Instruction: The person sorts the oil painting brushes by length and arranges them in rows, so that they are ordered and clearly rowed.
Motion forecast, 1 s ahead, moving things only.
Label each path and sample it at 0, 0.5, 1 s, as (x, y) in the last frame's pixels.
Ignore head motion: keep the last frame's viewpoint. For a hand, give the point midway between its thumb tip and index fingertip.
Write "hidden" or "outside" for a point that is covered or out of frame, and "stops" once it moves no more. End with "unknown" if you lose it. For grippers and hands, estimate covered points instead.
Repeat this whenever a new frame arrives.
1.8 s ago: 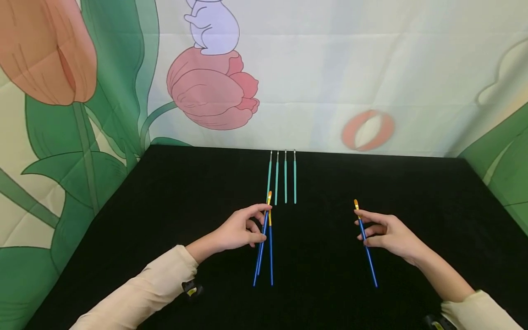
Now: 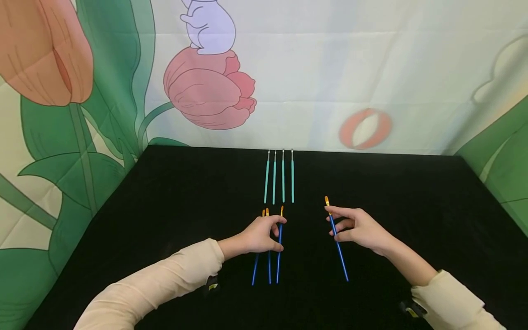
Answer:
blue paintbrush: (337, 238) (318, 241) (304, 242)
right hand: (325, 217) (310, 219) (297, 220)

